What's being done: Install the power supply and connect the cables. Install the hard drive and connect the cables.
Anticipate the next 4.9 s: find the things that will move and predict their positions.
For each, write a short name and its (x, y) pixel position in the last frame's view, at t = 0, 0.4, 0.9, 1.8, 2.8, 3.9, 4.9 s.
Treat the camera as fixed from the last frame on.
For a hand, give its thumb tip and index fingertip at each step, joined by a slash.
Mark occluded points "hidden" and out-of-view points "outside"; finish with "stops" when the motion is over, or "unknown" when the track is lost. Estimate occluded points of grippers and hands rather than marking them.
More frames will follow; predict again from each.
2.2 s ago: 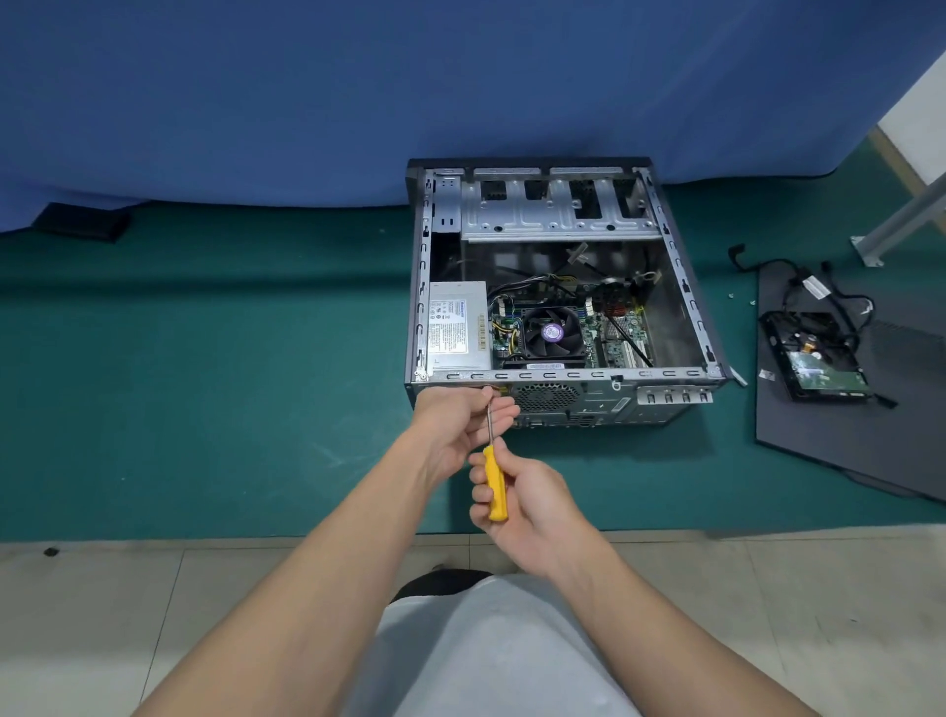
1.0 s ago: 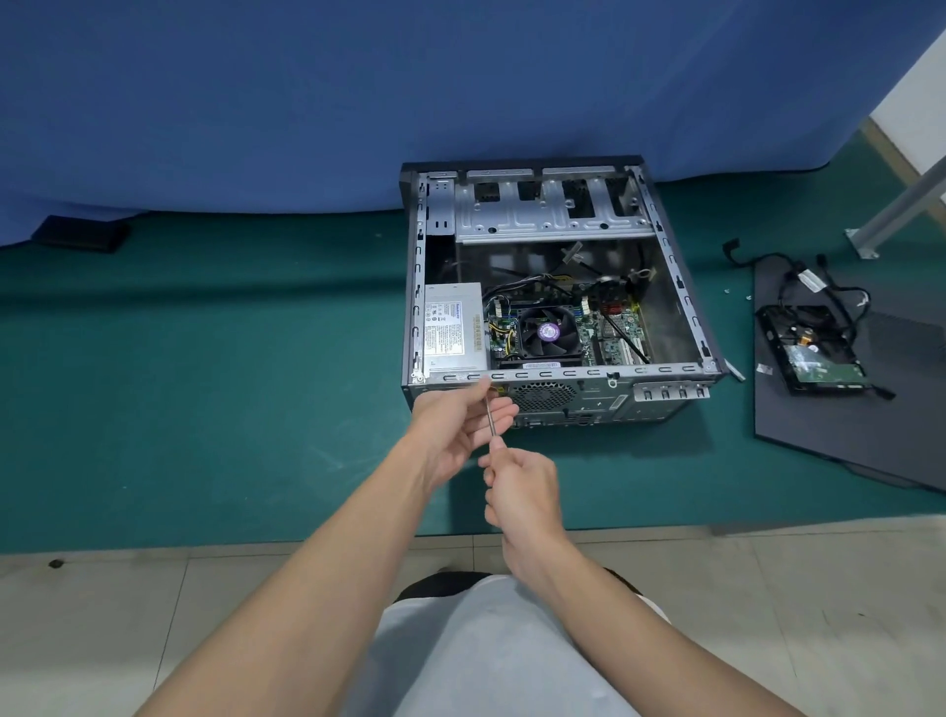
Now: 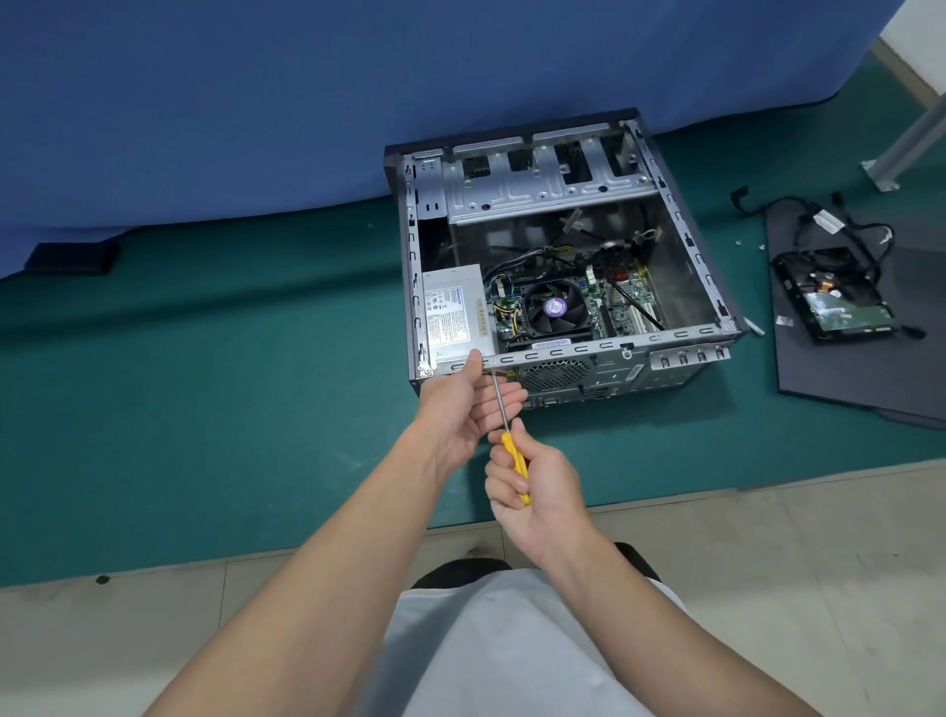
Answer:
yellow-handled screwdriver: (510, 441) (519, 436) (499, 438) (509, 444) (505, 434) (778, 296) (783, 297)
left hand: (485, 357)/(509, 386) (502, 387)/(510, 388) (480, 353)/(508, 386) (483, 355)/(507, 386) (482, 354)/(506, 385) (717, 269)/(693, 231) (694, 251)/(684, 228)
right hand: (506, 424)/(498, 437) (511, 421)/(510, 456) (503, 432)/(482, 459) (507, 417)/(491, 434) (493, 423)/(495, 463) (779, 290)/(758, 290) (784, 251)/(804, 232)

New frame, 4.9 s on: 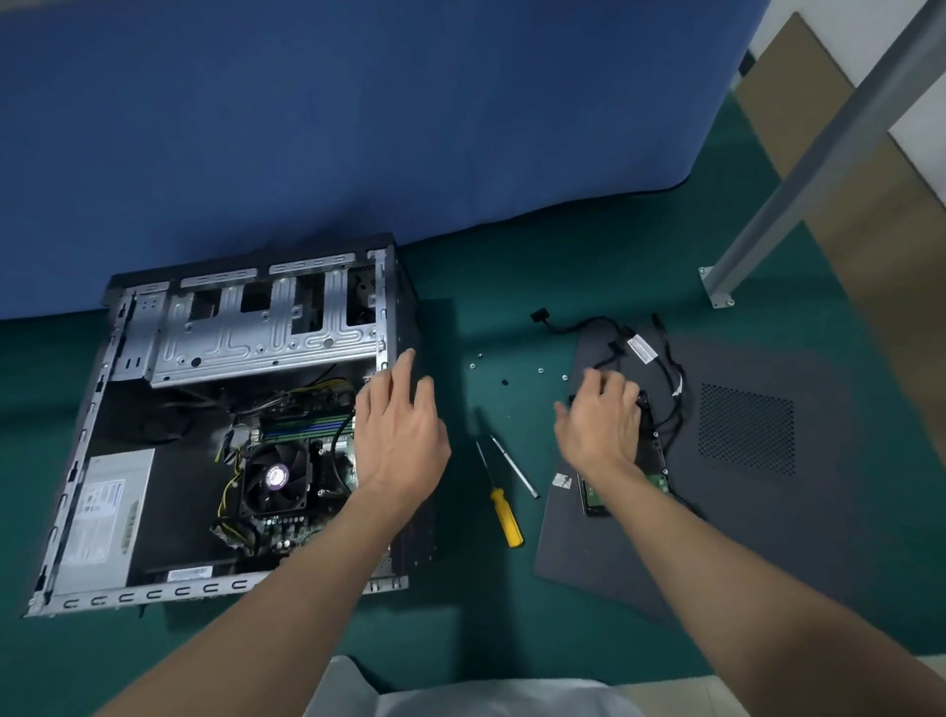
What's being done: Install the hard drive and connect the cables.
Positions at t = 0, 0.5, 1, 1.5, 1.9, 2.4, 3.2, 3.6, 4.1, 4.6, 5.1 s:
hard drive with green circuit board: (633, 455) (633, 455) (633, 455) (633, 455) (633, 455) (633, 455) (607, 440) (548, 405) (430, 274) (134, 179) (31, 113)
black SATA power cable: (618, 337) (591, 352) (487, 356) (529, 416) (502, 447) (575, 467) (512, 479) (518, 521) (514, 457) (225, 441) (52, 513)
left hand: (419, 427)/(416, 395) (440, 430)/(442, 412) (446, 259)/(467, 295) (551, 376)/(565, 397) (646, 459)/(644, 436) (599, 509)/(604, 511) (503, 430)/(514, 440) (559, 394)/(561, 412) (420, 241)/(448, 248) (148, 134)/(157, 157) outside/(109, 103)
right hand: (562, 404)/(590, 379) (593, 379)/(595, 375) (483, 425)/(483, 412) (461, 317)/(493, 262) (523, 358)/(512, 376) (593, 467)/(648, 475) (563, 448)/(661, 456) (517, 418)/(589, 422) (526, 303)/(519, 340) (344, 237)/(294, 303) (181, 221)/(142, 304)

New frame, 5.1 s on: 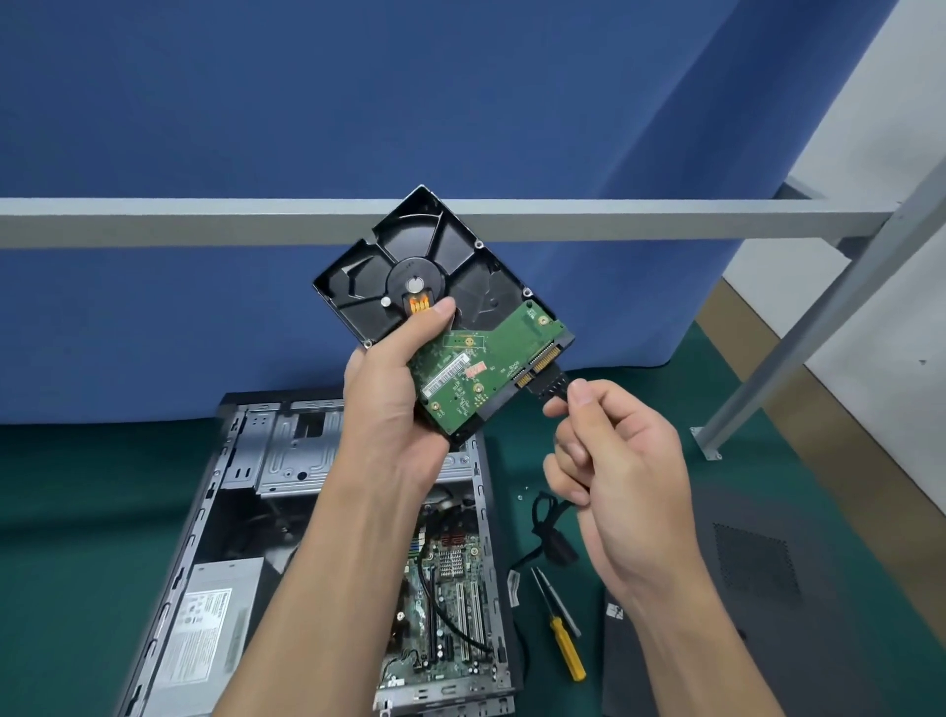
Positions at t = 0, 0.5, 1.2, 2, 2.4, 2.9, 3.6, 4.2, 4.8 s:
hard drive with green circuit board: (443, 315) (433, 314) (450, 322) (482, 341) (537, 381) (580, 432) (591, 436) (565, 421) (464, 402)
black SATA power cable: (548, 529) (548, 530) (560, 532) (585, 538) (593, 534) (614, 552) (605, 562) (608, 539) (544, 519)
black SATA data cable with white label: hidden hidden hidden hidden hidden (678, 513) (663, 539) (692, 570) (605, 570)
left hand: (470, 303)/(448, 307) (459, 309)/(439, 307) (476, 314)/(445, 313) (502, 337)/(473, 328) (538, 380)/(503, 379) (556, 449)/(522, 446) (557, 463)/(528, 458) (544, 429)/(516, 418) (490, 397)/(451, 387)
right hand: (572, 383)/(547, 423) (580, 390)/(549, 425) (591, 388)/(565, 431) (586, 387)/(593, 439) (605, 413)/(618, 459) (646, 495)/(644, 497) (621, 483)/(623, 484) (631, 457)/(606, 463) (543, 460)/(535, 474)

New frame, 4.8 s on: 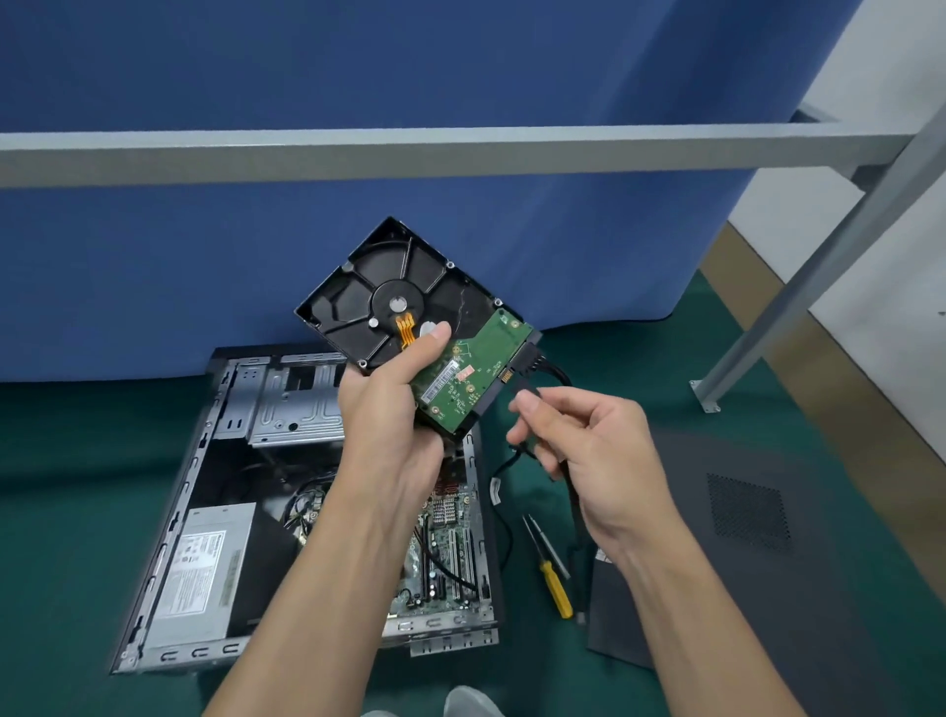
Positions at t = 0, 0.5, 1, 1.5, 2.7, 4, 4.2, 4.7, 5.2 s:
hard drive with green circuit board: (418, 328) (408, 314) (405, 334) (362, 341) (157, 388) (412, 482) (419, 479) (421, 471) (414, 438)
black SATA power cable: (514, 455) (500, 460) (493, 437) (510, 410) (104, 493) hidden hidden (359, 430) (347, 386)
black SATA data cable with white label: (573, 503) (561, 490) (560, 484) (552, 396) (331, 409) (422, 578) (422, 575) (423, 577) (423, 519)
left hand: (461, 334)/(426, 328) (447, 321)/(427, 321) (438, 331)/(427, 339) (389, 314)/(391, 314) (130, 368)/(172, 365) (428, 473)/(397, 478) (430, 465)/(385, 459) (432, 454)/(397, 453) (413, 459)/(405, 460)
right hand: (517, 398)/(508, 412) (510, 383)/(496, 419) (496, 373)/(491, 412) (510, 446)/(590, 338) (393, 352)/(375, 396) (411, 495)/(420, 504) (416, 493)/(421, 512) (418, 490)/(427, 518) (406, 470)/(406, 465)

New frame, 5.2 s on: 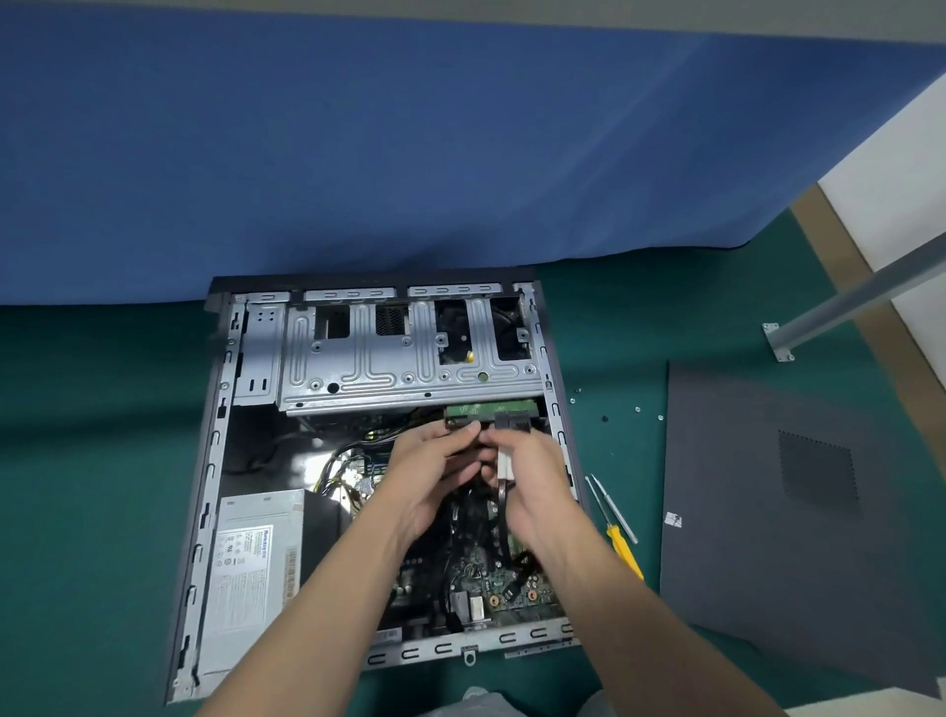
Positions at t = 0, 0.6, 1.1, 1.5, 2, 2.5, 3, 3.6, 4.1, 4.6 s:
hard drive with green circuit board: (485, 405) (462, 352) stops
black SATA power cable: (522, 426) (527, 504) stops
black SATA data cable with white label: (503, 503) (500, 506) (506, 487) (500, 476) (488, 468) (495, 433) (491, 477) stops
left hand: (487, 433)/(483, 437) (491, 479)/(496, 454) (464, 500)/(485, 469) (555, 546)/(547, 505) (474, 586)/(480, 531) (495, 510)/(495, 495) (503, 465)/(509, 468) (462, 450)/(465, 450) (462, 448)/(472, 441) (474, 456)/(481, 448)
right hand: (478, 445)/(475, 436) (493, 544)/(494, 527) (501, 509)/(494, 507) (489, 412)/(484, 426) (482, 416)/(483, 403) (500, 548)/(518, 534) (535, 528)/(551, 548) (544, 523)/(554, 543) stops

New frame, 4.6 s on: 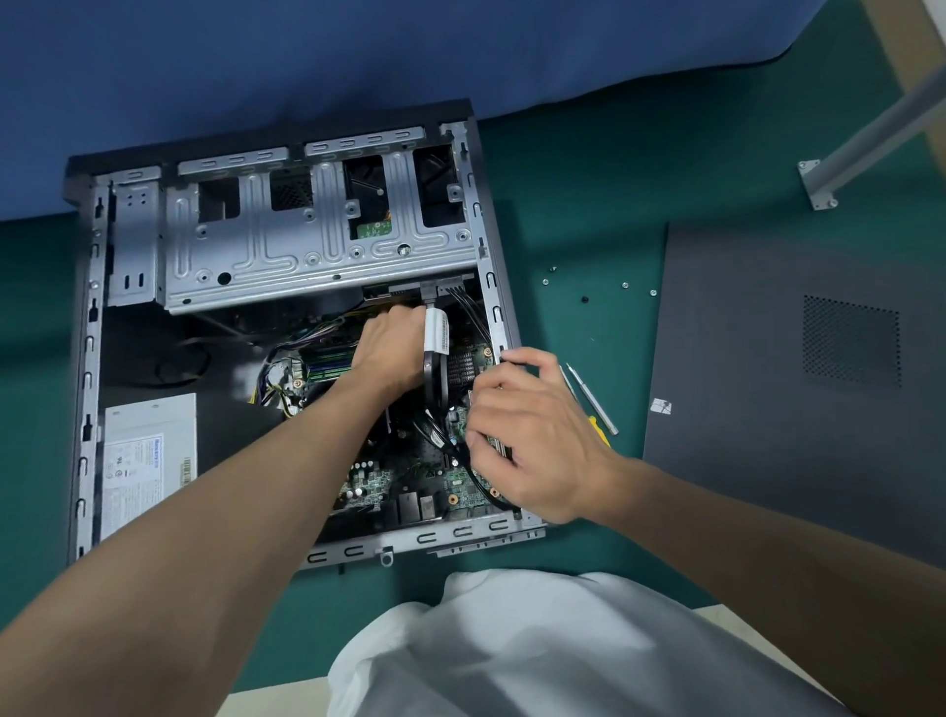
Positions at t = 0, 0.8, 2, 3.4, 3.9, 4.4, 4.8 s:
black SATA data cable with white label: (435, 378) (440, 375) (446, 372) (435, 371) (435, 255) (420, 238) (423, 237)
left hand: (421, 351)/(426, 341) (415, 342)/(423, 328) (427, 330)/(424, 327) (417, 341)/(419, 328) (449, 337)/(440, 324) (450, 336)/(442, 335) (457, 328)/(454, 334)
right hand: (473, 416)/(493, 443) (475, 416)/(490, 441) (472, 417)/(489, 440) (424, 414)/(456, 377) (393, 304)/(433, 301) (388, 251)/(440, 261) (393, 240)/(439, 255)

